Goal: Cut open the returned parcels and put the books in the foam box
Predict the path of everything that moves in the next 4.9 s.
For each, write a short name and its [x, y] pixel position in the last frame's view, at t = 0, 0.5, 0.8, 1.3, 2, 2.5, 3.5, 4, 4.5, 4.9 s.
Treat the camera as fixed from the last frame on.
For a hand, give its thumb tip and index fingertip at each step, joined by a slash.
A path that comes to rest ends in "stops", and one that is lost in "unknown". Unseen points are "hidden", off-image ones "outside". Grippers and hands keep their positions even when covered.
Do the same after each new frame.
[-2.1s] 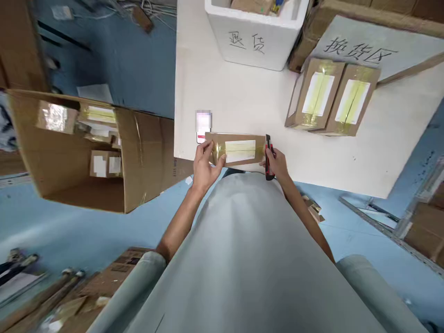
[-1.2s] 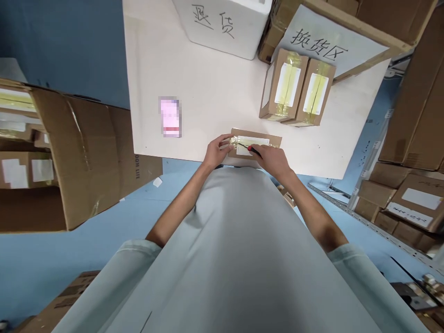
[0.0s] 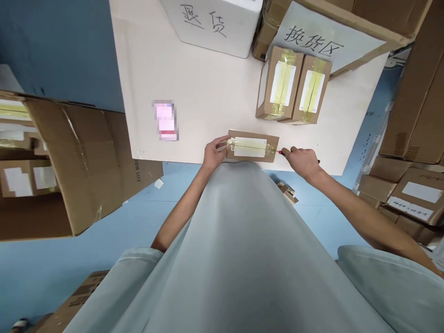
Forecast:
small taped cardboard parcel: [253, 146] [250, 146] [244, 146] [225, 145] [226, 142] [225, 144] stops
red and black utility knife: [283, 154] [279, 155] [271, 154] [248, 148] [251, 145] [238, 159] [212, 158] [211, 164] [212, 173] [213, 156]
left hand: [229, 148]/[230, 137] [231, 147]/[228, 137] [225, 144]/[218, 135] [201, 143]/[198, 134] [205, 150]/[210, 134] [213, 134]/[213, 131] [210, 136]/[212, 132] [210, 136]/[213, 133] [212, 135]/[213, 131] [214, 135]/[212, 132]
right hand: [289, 155]/[284, 153] [279, 154]/[275, 151] [272, 154]/[265, 149] [251, 148]/[244, 144] [245, 145]/[245, 145] [231, 159]/[234, 154] [208, 159]/[217, 150] [208, 166]/[215, 162] [209, 175]/[213, 165] [210, 159]/[214, 150]

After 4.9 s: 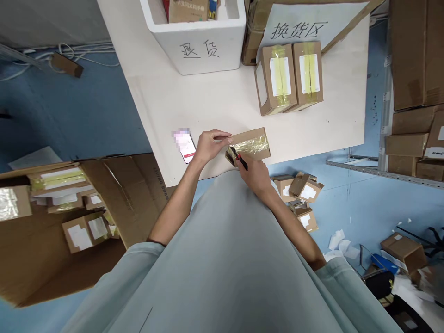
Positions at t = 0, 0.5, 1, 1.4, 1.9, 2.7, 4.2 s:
red and black utility knife: [239, 158] [239, 162] [258, 164] [273, 155] [270, 149] [267, 149] [270, 154]
left hand: [236, 139]/[232, 137] [234, 140]/[232, 138] [233, 139]/[236, 133] [260, 147]/[266, 139] [259, 150]/[265, 143] [259, 148]/[265, 142] [259, 154]/[268, 146]
right hand: [239, 161]/[238, 153] [234, 157]/[233, 161] [259, 165]/[260, 154] [273, 158]/[273, 149] [272, 151]/[272, 143] [269, 151]/[269, 149] [269, 160]/[273, 150]

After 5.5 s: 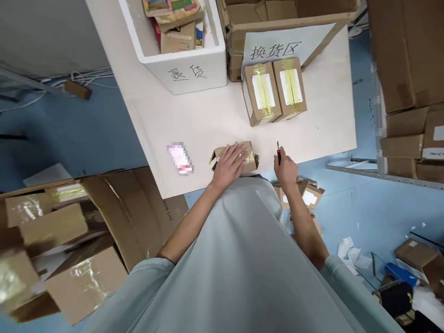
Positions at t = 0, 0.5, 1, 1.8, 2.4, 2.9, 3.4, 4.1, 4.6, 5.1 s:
small taped cardboard parcel: [234, 158] [234, 157] [233, 159] [235, 156] [240, 153] [252, 153] [238, 149] [239, 154] [237, 151] [240, 154]
left hand: [244, 162]/[250, 154] [246, 160]/[248, 150] [245, 161]/[246, 152] [248, 158]/[251, 148] [197, 158]/[198, 155] [225, 150]/[229, 154] [216, 155]/[211, 151] [221, 165]/[219, 171] [226, 173]/[211, 157] [240, 168]/[245, 160]
right hand: [276, 157]/[281, 148] [262, 146]/[255, 142] [256, 148]/[245, 144] [253, 155]/[251, 143] [256, 148]/[257, 140] [280, 144]/[281, 140] [260, 146]/[258, 146] [257, 146]/[252, 140] [254, 130]/[255, 125] [250, 155]/[246, 151]

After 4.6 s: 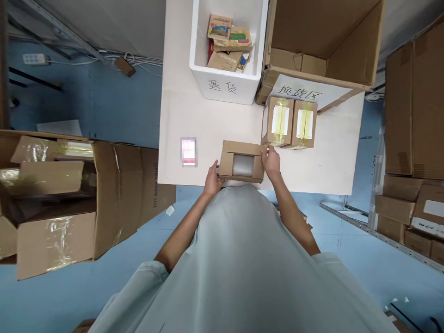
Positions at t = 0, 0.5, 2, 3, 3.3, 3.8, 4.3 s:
small taped cardboard parcel: [242, 163] [244, 167] [240, 163] [243, 165] [243, 174] [243, 183] [243, 183]
translucent white wrapping sheet: [243, 165] [243, 165] [252, 165] [253, 154] [252, 148] [248, 143] [253, 144]
left hand: [225, 180]/[217, 160] [240, 179]/[247, 174] [241, 171]/[244, 172] [233, 156]/[239, 156] [231, 144]/[232, 144] [223, 140]/[222, 138] [251, 166]/[248, 146]
right hand: [263, 150]/[265, 146] [252, 170]/[250, 166] [258, 179]/[257, 156] [259, 171]/[272, 148] [261, 161]/[271, 145] [259, 154]/[257, 150] [246, 154]/[247, 154]

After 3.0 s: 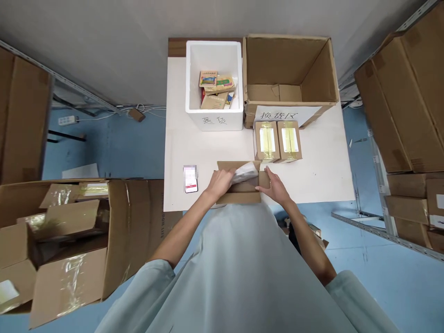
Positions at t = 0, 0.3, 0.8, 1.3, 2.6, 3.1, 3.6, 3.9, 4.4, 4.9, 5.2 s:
small taped cardboard parcel: [239, 183] [237, 193] [227, 202] stops
translucent white wrapping sheet: [243, 173] [233, 169] [228, 166] [232, 166] [229, 174] [240, 175] [235, 176] [213, 188] stops
green and yellow illustrated book: hidden [234, 172] [229, 168] [239, 174] [233, 172] [237, 175] [235, 176] [236, 174] [243, 180] [255, 171] [253, 170]
left hand: [229, 176]/[234, 176] [222, 167]/[223, 167] [215, 165]/[215, 163] [243, 184]/[239, 167] [224, 186]/[224, 172] [226, 182]/[223, 164] [247, 185]/[240, 177] [234, 178]/[232, 181] [227, 180]/[227, 186] [236, 182]/[232, 170] [238, 179]/[237, 177]
right hand: [255, 187]/[264, 164] [253, 178]/[261, 162] [246, 173]/[246, 169] [235, 175]/[237, 174] [244, 179]/[246, 176] [244, 180]/[252, 182] [238, 186]/[241, 181] [234, 192]/[238, 185] [251, 185]/[256, 184] [263, 180]/[268, 183] [263, 177]/[270, 173]

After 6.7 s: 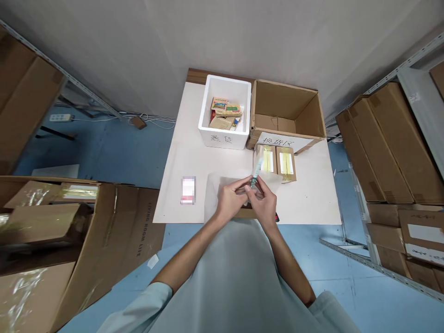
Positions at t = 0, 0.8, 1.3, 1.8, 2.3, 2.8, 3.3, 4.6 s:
green and yellow illustrated book: [256, 173] [256, 176] [257, 174] [255, 179] [254, 190] [251, 178] [255, 175] [276, 182]
left hand: [258, 189]/[254, 177] [243, 183]/[240, 180] [260, 193]/[257, 184] [241, 187]/[236, 176] [231, 181]/[234, 186] [234, 182]/[234, 179] [238, 177]/[230, 177] [271, 198]/[273, 195]
right hand: [247, 186]/[250, 178] [269, 182]/[266, 174] [256, 185]/[252, 180] [270, 185]/[263, 177] [268, 188]/[264, 182] [268, 184]/[267, 174] [265, 182]/[264, 184] [264, 187]/[263, 185]

